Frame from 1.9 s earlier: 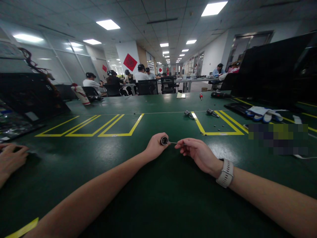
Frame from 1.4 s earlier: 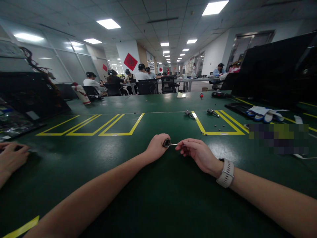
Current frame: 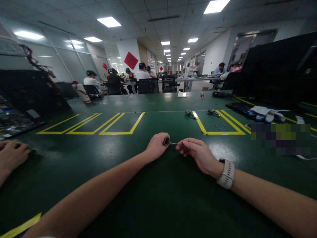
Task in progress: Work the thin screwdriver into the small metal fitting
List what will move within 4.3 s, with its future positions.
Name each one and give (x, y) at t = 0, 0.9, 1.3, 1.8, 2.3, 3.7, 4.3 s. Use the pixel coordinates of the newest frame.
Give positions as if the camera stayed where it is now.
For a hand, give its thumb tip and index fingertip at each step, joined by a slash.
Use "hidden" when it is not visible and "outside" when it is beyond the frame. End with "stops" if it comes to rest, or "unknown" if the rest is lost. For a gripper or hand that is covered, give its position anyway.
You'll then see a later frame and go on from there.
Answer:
right hand: (183, 142)/(179, 145) (183, 143)/(179, 146) (185, 140)/(180, 143) (185, 142)/(180, 145) (183, 143)/(179, 146) (186, 143)/(184, 148) (187, 145)/(184, 151)

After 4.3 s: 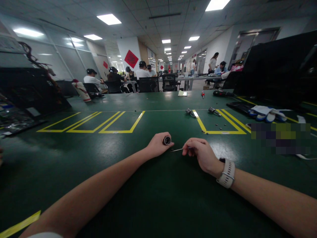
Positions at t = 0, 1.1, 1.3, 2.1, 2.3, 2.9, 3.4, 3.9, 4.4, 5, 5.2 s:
left hand: (174, 144)/(169, 144) (172, 145)/(169, 144) (172, 144)/(169, 143) (169, 142)/(168, 143) (171, 143)/(169, 143) (169, 142)/(168, 143) (170, 142)/(168, 142) (172, 143)/(169, 143) (168, 143)/(168, 144) (171, 141)/(167, 142) (168, 140)/(167, 142)
right hand: (187, 144)/(184, 150) (180, 147)/(175, 152) (181, 146)/(176, 150) (181, 144)/(176, 149) (184, 141)/(179, 145) (181, 143)/(177, 147) (183, 141)/(178, 144) (185, 140)/(180, 143) (182, 142)/(179, 146) (183, 140)/(179, 144) (181, 142)/(177, 147)

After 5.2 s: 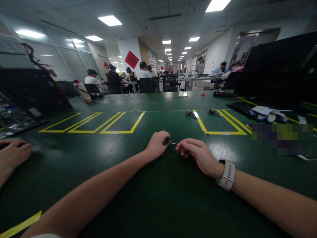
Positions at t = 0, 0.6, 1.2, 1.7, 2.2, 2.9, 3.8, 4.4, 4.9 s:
right hand: (182, 143)/(178, 147) (185, 141)/(180, 145) (185, 141)/(180, 144) (184, 141)/(181, 144) (186, 140)/(182, 144) (185, 141)/(182, 145) (184, 141)/(180, 146) (188, 142)/(185, 147) (186, 143)/(184, 149)

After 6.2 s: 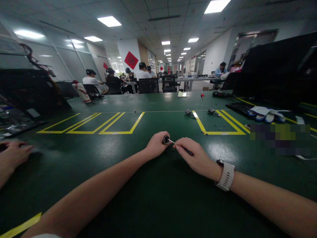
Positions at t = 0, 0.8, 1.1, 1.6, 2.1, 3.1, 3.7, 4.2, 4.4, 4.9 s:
thin purple-handled screwdriver: (181, 147) (185, 147) (186, 143) (186, 146) (187, 143) (188, 143) (188, 145) (188, 149) (188, 151) (192, 150)
left hand: (170, 143)/(168, 142) (170, 142)/(168, 142) (171, 141)/(168, 142) (168, 142)/(168, 143) (169, 141)/(168, 142) (168, 143)/(168, 144) (169, 142)/(168, 141) (170, 142)/(168, 142) (171, 143)/(168, 142) (175, 148)/(170, 146)
right hand: (177, 148)/(173, 152) (179, 144)/(175, 149) (183, 139)/(180, 143) (180, 143)/(176, 148) (183, 139)/(179, 143) (185, 138)/(182, 143) (186, 140)/(185, 147) (185, 145)/(184, 151) (183, 149)/(183, 158) (187, 146)/(187, 156)

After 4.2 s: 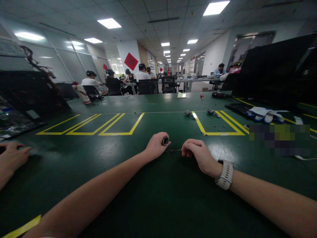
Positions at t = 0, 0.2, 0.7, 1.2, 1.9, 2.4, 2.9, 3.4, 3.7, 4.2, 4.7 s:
small cylindrical metal fitting: (165, 141) (166, 141) (169, 144) (162, 142) (161, 145) hidden hidden hidden hidden hidden (174, 160)
thin purple-handled screwdriver: (188, 149) (187, 151) (191, 151) (190, 144) (188, 143) (190, 140) (190, 140) (190, 140) (191, 136) (191, 138) (196, 138)
left hand: (169, 143)/(167, 143) (171, 144)/(168, 143) (175, 149)/(170, 147) (172, 148)/(167, 144) (170, 145)/(168, 148) (177, 153)/(176, 150) (154, 135)/(151, 137) (142, 130)/(139, 133) (164, 142)/(160, 144) (188, 168)/(186, 168) (180, 169)/(181, 157)
right hand: (184, 146)/(183, 152) (183, 150)/(183, 159) (186, 147)/(186, 157) (186, 141)/(184, 144) (184, 141)/(183, 145) (187, 137)/(185, 140) (186, 137)/(185, 141) (186, 137)/(185, 141) (189, 134)/(189, 136) (191, 128)/(192, 137) (194, 129)/(193, 136)

